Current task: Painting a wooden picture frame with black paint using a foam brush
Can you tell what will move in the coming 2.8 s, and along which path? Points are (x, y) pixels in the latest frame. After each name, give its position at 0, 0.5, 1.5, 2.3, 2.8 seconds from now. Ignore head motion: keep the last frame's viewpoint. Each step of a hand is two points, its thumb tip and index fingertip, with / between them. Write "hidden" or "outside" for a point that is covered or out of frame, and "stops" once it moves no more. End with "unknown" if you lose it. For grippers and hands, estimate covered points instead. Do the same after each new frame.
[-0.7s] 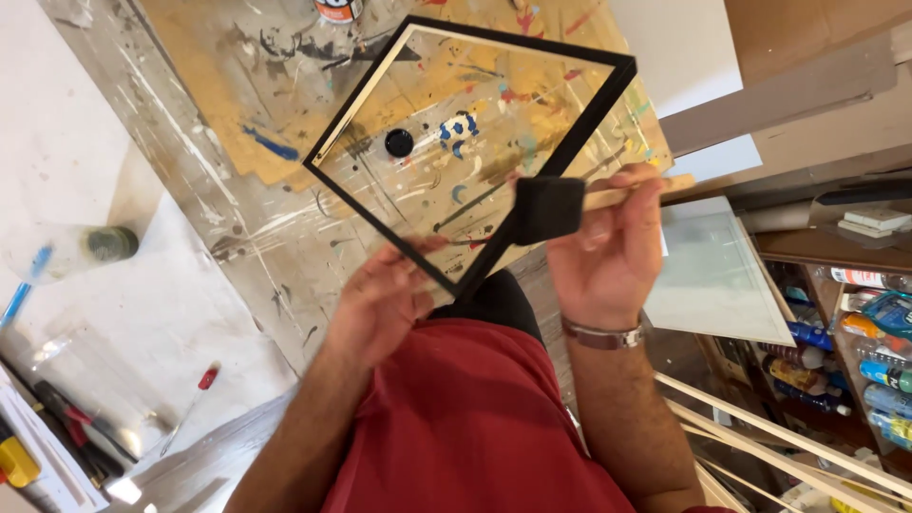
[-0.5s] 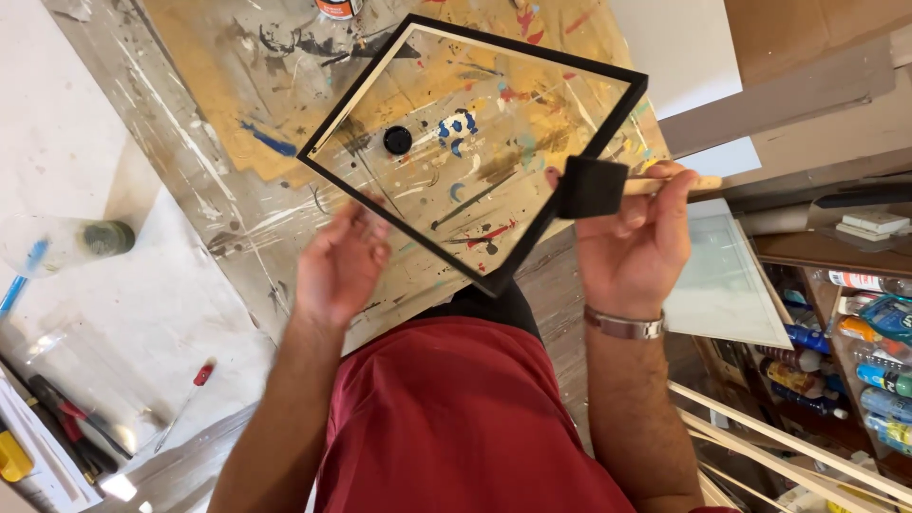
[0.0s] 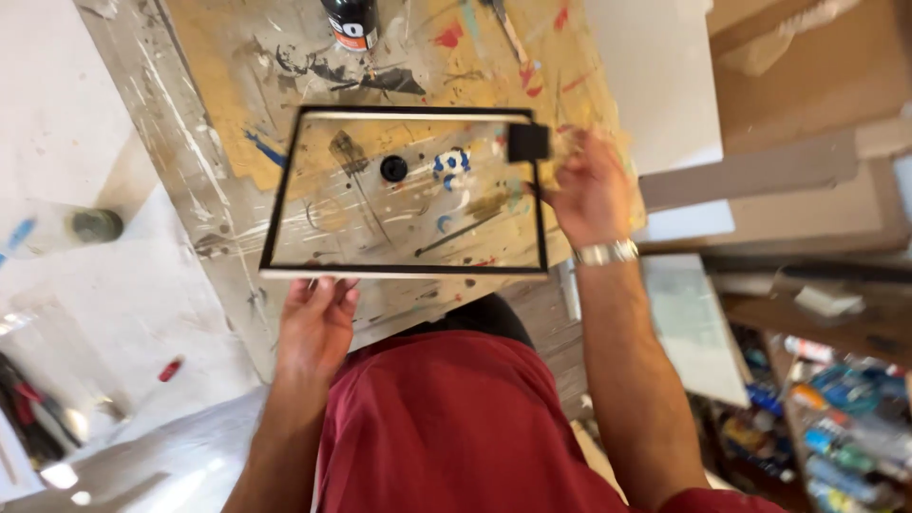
black-painted wooden picture frame: (410, 188) (372, 143) (349, 148) (344, 140) (342, 130)
black foam brush with wooden handle: (557, 144) (489, 197) (549, 178) (549, 104) (515, 79)
left hand: (327, 281)/(318, 269) (354, 254)/(343, 245) (300, 261)/(302, 245) (276, 247)/(284, 238) (273, 236)/(294, 226)
right hand: (592, 129)/(576, 136) (497, 202)/(496, 191) (552, 181)/(561, 179) (544, 95)/(557, 100) (531, 87)/(527, 102)

